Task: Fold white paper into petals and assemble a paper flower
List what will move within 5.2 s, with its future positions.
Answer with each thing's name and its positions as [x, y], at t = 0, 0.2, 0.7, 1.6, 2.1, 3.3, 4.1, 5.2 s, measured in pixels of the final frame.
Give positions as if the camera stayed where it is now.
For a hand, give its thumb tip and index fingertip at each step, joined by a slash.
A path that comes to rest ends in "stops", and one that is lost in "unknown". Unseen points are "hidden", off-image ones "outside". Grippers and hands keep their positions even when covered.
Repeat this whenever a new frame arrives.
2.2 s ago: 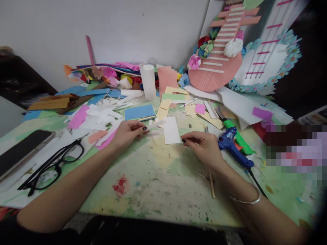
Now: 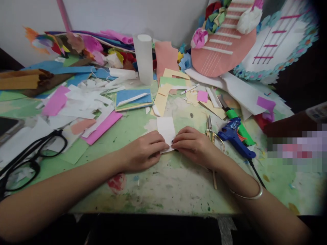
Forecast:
left hand: [161, 151]/[170, 152] [163, 155]/[168, 159] [166, 153]/[169, 155] [167, 153]/[168, 149] [164, 164]/[165, 166] [163, 153]/[165, 152] [164, 152]/[164, 155] [164, 152]/[164, 154]
right hand: [177, 148]/[171, 150] [177, 151]/[171, 154] [179, 150]/[170, 159] [174, 152]/[171, 149] [174, 151]/[173, 150] [174, 151]/[172, 151] stops

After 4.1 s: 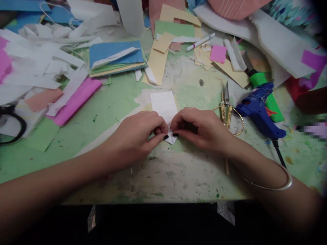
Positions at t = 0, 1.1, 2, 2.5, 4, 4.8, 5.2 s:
left hand: [163, 133]/[163, 136] [164, 133]/[163, 135] [164, 133]/[163, 136] [164, 133]/[162, 136] [163, 157]/[176, 148] [168, 165]/[177, 144] [165, 135]/[163, 133]
right hand: [177, 131]/[175, 131] [178, 131]/[173, 133] [177, 130]/[173, 134] [179, 129]/[170, 137] [178, 130]/[176, 130] [181, 124]/[181, 127] [182, 128]/[180, 131]

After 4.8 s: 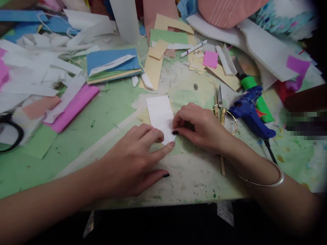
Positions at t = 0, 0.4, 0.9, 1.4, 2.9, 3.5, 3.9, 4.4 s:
left hand: [166, 167]/[174, 147] [162, 138]/[160, 137] [163, 138]/[160, 139] [163, 137]/[160, 140] [166, 141]/[157, 135] [158, 133]/[157, 133] [158, 135]/[157, 133] [161, 136]/[158, 136]
right hand: [177, 127]/[177, 130] [178, 131]/[176, 134] [175, 136]/[173, 139] [175, 137]/[175, 141] [172, 142]/[174, 136] [170, 143]/[177, 138] [176, 135]/[171, 131] [176, 134]/[174, 136]

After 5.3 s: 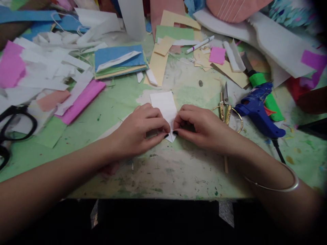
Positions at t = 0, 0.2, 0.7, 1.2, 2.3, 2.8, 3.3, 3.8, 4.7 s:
small white paper rectangle: [165, 115] [165, 114] [166, 115] [168, 120] [166, 98] [167, 110] [167, 113] stops
left hand: [166, 131]/[169, 134] [165, 132]/[167, 129] [158, 110]/[155, 88] [164, 108]/[165, 87] [152, 93]/[147, 66] [164, 127]/[168, 132] [160, 131]/[166, 136] [167, 126]/[171, 130] [166, 126]/[169, 129]
right hand: [179, 130]/[177, 132] [179, 130]/[178, 130] [185, 110]/[184, 104] [180, 110]/[180, 91] [185, 119]/[175, 113] [178, 126]/[172, 130] [182, 128]/[173, 134] [180, 125]/[170, 121] [180, 127]/[171, 118]

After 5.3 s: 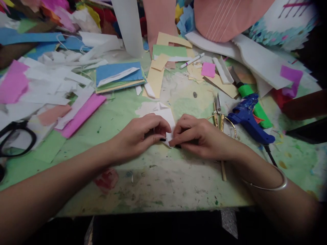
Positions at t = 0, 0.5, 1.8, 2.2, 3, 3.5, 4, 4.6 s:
left hand: [162, 135]/[167, 134] [163, 137]/[168, 135] [163, 139]/[168, 133] [163, 138]/[168, 131] [164, 138]/[172, 121] [164, 137]/[172, 117] stops
right hand: [181, 143]/[169, 149] [182, 145]/[170, 152] [179, 140]/[172, 132] [174, 138]/[169, 127] [171, 137]/[168, 129] [172, 136]/[170, 136] stops

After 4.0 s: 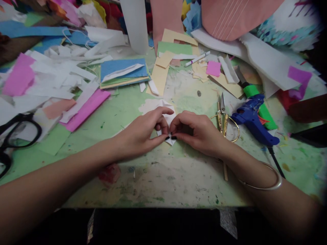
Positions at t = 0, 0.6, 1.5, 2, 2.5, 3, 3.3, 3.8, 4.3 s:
left hand: [167, 134]/[176, 115] [167, 135]/[176, 115] [167, 134]/[174, 125] [169, 148]/[169, 150] [169, 151]/[175, 147] [163, 162]/[174, 147] [165, 165]/[175, 146] [175, 166]/[176, 146] [176, 168]/[175, 145]
right hand: [174, 134]/[174, 134] [175, 133]/[173, 134] [175, 135]/[171, 138] [174, 134]/[172, 138] [174, 134]/[173, 138] [177, 133]/[172, 132] [181, 131]/[173, 129] [178, 135]/[176, 129] [178, 134]/[178, 134]

